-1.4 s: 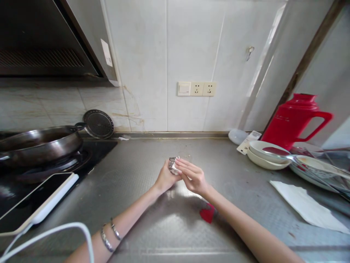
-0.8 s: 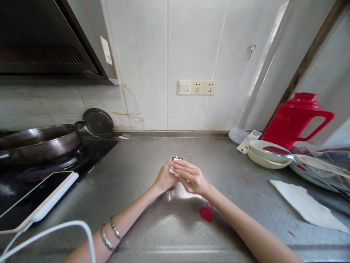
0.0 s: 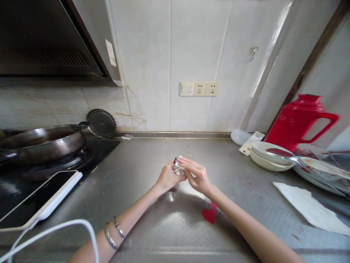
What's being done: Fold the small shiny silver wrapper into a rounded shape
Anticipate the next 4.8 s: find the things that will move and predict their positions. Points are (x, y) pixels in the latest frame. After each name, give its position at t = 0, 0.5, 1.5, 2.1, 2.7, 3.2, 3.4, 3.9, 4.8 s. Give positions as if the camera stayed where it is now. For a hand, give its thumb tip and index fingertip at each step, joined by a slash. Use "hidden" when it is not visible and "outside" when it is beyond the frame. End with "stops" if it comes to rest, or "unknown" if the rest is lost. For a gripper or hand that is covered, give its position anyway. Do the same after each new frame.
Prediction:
small folded white tissue: (178, 163) (178, 165) (184, 156) (180, 155) (184, 155) (185, 155) (184, 157) (182, 162) (182, 161)
left hand: (186, 176)/(182, 164) (187, 178)/(182, 165) (187, 169)/(182, 167) (186, 165)/(181, 171) unknown
right hand: (184, 169)/(177, 164) (184, 170)/(176, 166) (186, 161)/(181, 156) (177, 179)/(177, 156) (178, 167)/(179, 157) (187, 155)/(182, 160) (187, 157)/(183, 163) (185, 166)/(177, 164) (185, 163)/(178, 164)

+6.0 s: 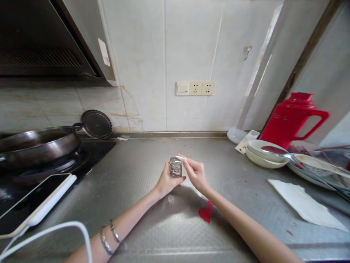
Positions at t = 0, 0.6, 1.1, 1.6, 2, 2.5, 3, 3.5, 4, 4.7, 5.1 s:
small folded white tissue: (180, 158) (178, 158) (178, 160) (179, 159) (173, 166) (171, 169) (171, 167) (178, 157) (175, 159) (178, 159) (176, 153)
left hand: (187, 177)/(177, 164) (185, 174)/(175, 163) (184, 177)/(175, 163) (184, 178)/(176, 163) (185, 179)/(175, 163) (182, 177)/(174, 163) (181, 177)/(174, 164) (183, 174)/(176, 165) (181, 171)/(178, 164) (182, 175)/(178, 167) (179, 165)/(177, 167)
right hand: (184, 162)/(177, 159) (183, 164)/(175, 159) (182, 166)/(174, 160) (182, 162)/(175, 160) (179, 171)/(170, 165) (177, 177)/(168, 170) (178, 172)/(169, 166) (182, 163)/(174, 159) (181, 167)/(173, 161) (182, 163)/(175, 161) (177, 175)/(173, 154)

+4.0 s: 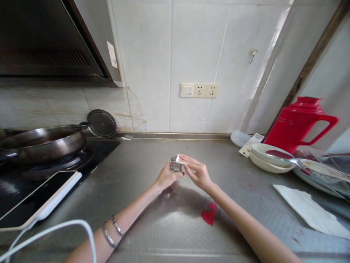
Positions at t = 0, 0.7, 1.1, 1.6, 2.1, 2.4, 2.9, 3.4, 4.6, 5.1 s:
small shiny faceted glass cup: (176, 165) (178, 167) (176, 163) (182, 161) (178, 167) stops
small folded white tissue: (179, 159) (182, 160) (180, 154) (185, 153) (181, 157) (182, 160) (182, 161) (180, 165) (181, 164) (178, 168)
left hand: (185, 172)/(182, 165) (185, 176)/(181, 168) (183, 166)/(181, 168) (185, 171)/(172, 155) (186, 178)/(180, 160) (187, 181)/(179, 162) (186, 181)/(179, 162) (186, 182)/(180, 162) stops
right hand: (185, 168)/(177, 161) (186, 164)/(179, 161) (181, 175)/(177, 154) (182, 168)/(182, 153) (182, 164)/(178, 159) (183, 161)/(179, 160) (185, 163)/(178, 160) (184, 168)/(176, 165) (185, 166)/(179, 164) (184, 173)/(176, 168)

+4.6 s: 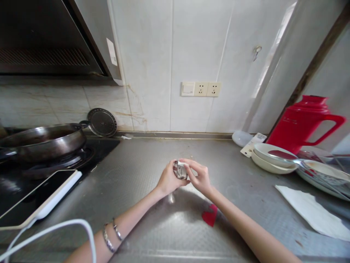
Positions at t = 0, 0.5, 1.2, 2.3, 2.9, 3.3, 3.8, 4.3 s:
small shiny faceted glass cup: (180, 170) (178, 169) (178, 170) (176, 165) (174, 163) (178, 166) (180, 169) (177, 166)
small folded white tissue: (181, 164) (178, 168) (178, 165) (178, 162) (175, 165) (181, 159) (183, 161) (189, 153)
left hand: (189, 182)/(181, 163) (189, 180)/(182, 163) (188, 181)/(183, 164) (187, 174)/(182, 166) (184, 172)/(180, 163) (187, 174)/(180, 166) (189, 179)/(183, 167) (184, 172)/(183, 166)
right hand: (186, 166)/(179, 164) (184, 173)/(176, 168) (183, 171)/(175, 166) (185, 170)/(177, 165) (182, 174)/(174, 167) (186, 163)/(179, 160) (187, 163)/(181, 161) (193, 155)/(187, 155)

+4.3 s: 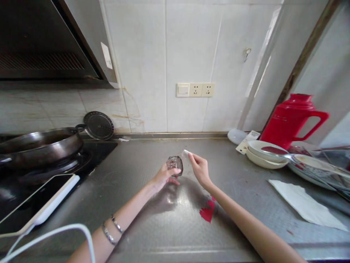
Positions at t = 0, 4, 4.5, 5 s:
small folded white tissue: (186, 153) (178, 154) (169, 160) (173, 166)
right hand: (189, 154)/(184, 155) (180, 155)/(177, 162) (171, 168)/(165, 165) (179, 178)/(172, 171)

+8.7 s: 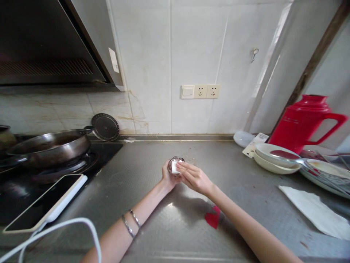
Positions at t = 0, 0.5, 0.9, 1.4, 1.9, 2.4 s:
small shiny faceted glass cup: (176, 165) (180, 167) (174, 163) (177, 164) (177, 161) (184, 165)
small folded white tissue: (175, 167) (174, 167) (174, 173) (186, 154) (184, 156) (182, 155)
left hand: (171, 160)/(179, 164) (174, 160)/(179, 168) (168, 155)/(177, 160) (177, 157)/(178, 157) (184, 168)/(178, 152) (187, 176)/(179, 150)
right hand: (181, 176)/(174, 172) (181, 175)/(172, 167) (180, 174)/(173, 173) (191, 151)/(187, 155) (187, 152)/(187, 158) (184, 155)/(181, 156)

